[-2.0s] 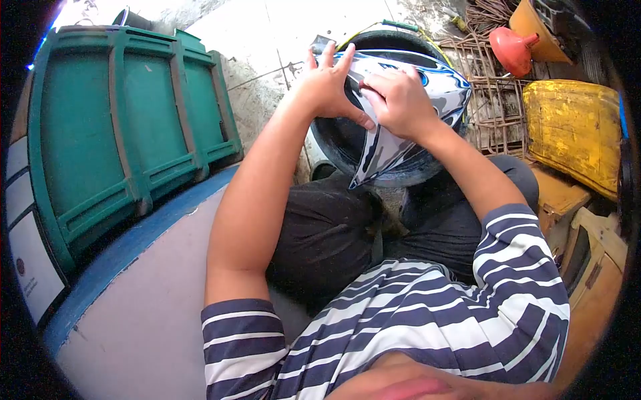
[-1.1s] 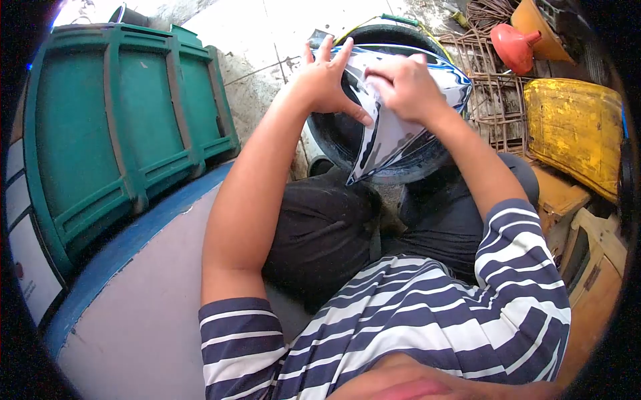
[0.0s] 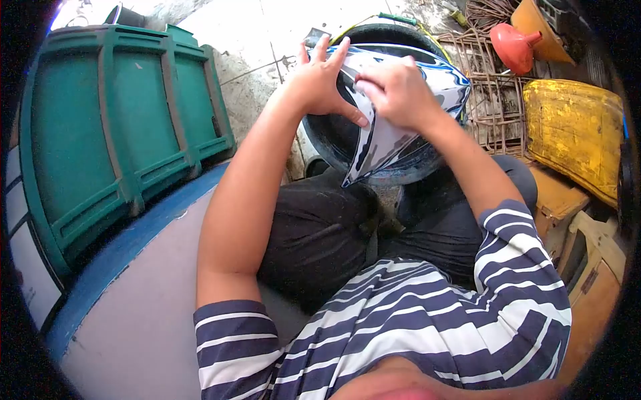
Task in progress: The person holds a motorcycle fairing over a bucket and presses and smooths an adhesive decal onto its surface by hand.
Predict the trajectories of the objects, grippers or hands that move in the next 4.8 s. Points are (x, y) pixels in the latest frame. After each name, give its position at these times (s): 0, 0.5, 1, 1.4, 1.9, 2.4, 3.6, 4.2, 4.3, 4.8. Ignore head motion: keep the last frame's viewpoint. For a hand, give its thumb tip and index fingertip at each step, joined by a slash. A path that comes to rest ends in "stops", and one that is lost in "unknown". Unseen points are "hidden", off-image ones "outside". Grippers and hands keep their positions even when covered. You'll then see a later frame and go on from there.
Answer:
right hand: (365, 87)/(363, 79) (366, 86)/(363, 78) (380, 69)/(378, 62) (373, 79)/(370, 71) (379, 72)/(375, 67) (366, 88)/(365, 79) (374, 81)/(364, 72) (372, 78)/(364, 71) (370, 85)/(360, 77) (366, 86)/(357, 78)

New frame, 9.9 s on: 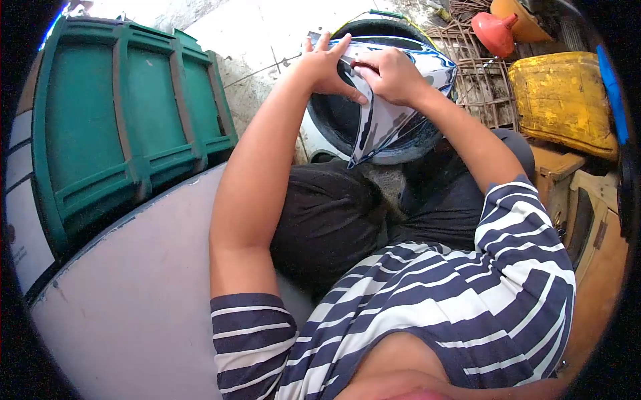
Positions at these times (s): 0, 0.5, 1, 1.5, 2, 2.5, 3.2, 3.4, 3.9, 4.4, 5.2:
right hand: (361, 67)/(355, 60) (370, 56)/(363, 50) (368, 53)/(360, 46) (359, 71)/(357, 66) (363, 69)/(361, 64) (370, 64)/(365, 60) (366, 68)/(363, 64) (365, 70)/(360, 63) (368, 55)/(363, 48) (367, 56)/(361, 49) (370, 58)/(367, 51)

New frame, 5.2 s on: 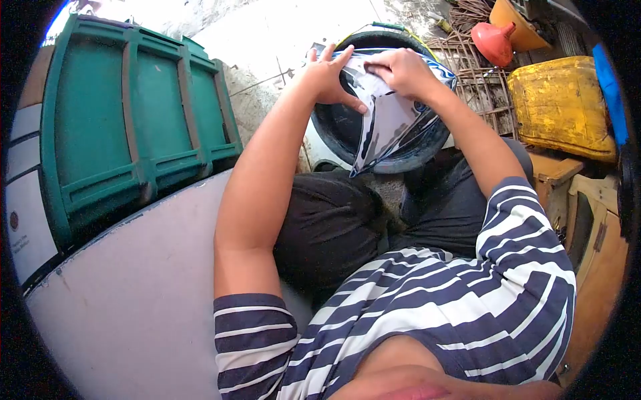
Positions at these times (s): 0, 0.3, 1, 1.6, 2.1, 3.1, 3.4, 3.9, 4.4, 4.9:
right hand: (372, 69)/(369, 62) (372, 70)/(365, 63) (362, 78)/(354, 72) (364, 78)/(361, 73) (366, 78)/(362, 73) (372, 68)/(368, 62) (373, 67)/(370, 60) (368, 71)/(364, 67) stops

